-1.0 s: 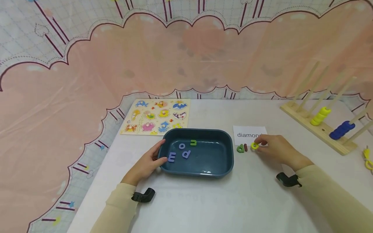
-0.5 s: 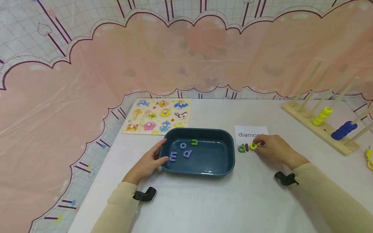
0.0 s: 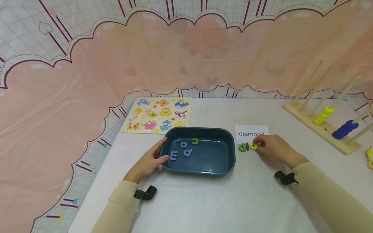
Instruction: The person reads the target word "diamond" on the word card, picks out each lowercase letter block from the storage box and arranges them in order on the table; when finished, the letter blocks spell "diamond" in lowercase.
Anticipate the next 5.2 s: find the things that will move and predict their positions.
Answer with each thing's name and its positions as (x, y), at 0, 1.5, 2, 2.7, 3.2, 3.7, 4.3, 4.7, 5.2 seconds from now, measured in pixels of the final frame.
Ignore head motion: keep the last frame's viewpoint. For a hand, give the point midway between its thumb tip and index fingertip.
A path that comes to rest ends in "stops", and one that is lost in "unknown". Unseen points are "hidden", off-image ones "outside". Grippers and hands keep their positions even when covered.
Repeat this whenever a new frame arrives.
right hand: (250, 147) (250, 139) (231, 137) (205, 139) (198, 138) (188, 139) (178, 144) (175, 148) (171, 153)

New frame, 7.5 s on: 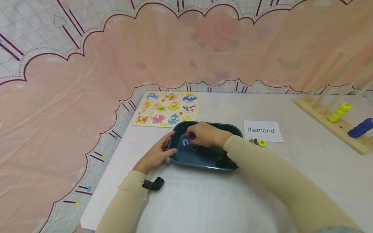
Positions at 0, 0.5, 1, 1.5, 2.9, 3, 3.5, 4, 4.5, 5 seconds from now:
purple letter m: (187, 142) (195, 136) (212, 129) (232, 127) (269, 137) (270, 138) (272, 142) stops
right hand: (185, 141) (194, 136) (211, 128) (232, 127) (268, 137) (269, 138) (271, 142) stops

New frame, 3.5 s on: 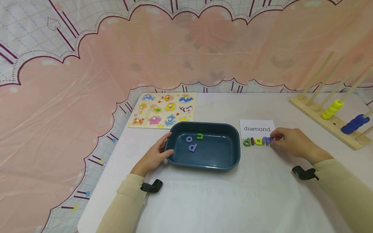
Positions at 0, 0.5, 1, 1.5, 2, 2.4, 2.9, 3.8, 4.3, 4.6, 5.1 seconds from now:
right hand: (267, 140) (267, 142) (267, 142) (266, 143) (266, 142) (267, 141) (259, 132) (213, 131) (197, 133) (189, 137) (185, 139)

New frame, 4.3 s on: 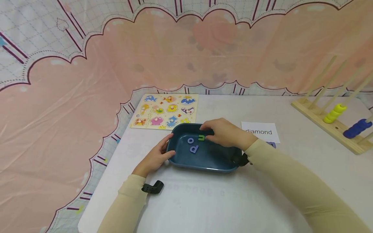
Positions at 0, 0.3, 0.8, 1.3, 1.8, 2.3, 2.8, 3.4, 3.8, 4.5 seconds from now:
right hand: (199, 134) (191, 138) (187, 140) (187, 143) (187, 145) (188, 141) (188, 141) (188, 142) (189, 142) (192, 136)

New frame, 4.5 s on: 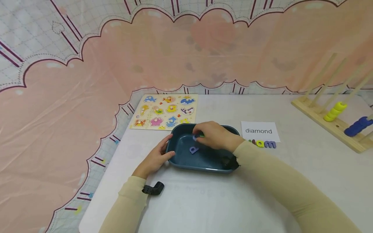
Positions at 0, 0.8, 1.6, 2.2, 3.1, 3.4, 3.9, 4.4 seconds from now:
purple letter o: (195, 137) (228, 132) (262, 140) (276, 143) (280, 145) stops
right hand: (191, 137) (224, 132) (257, 141) (270, 143) (276, 145) (275, 144) (275, 143) (269, 134)

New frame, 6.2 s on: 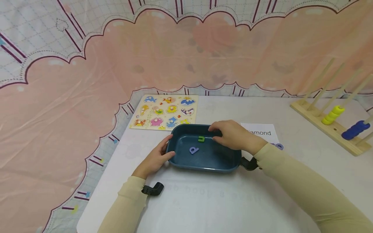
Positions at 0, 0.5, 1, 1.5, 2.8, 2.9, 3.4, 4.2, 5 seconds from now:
right hand: (207, 135) (199, 132) (196, 136) (194, 140) (195, 144) stops

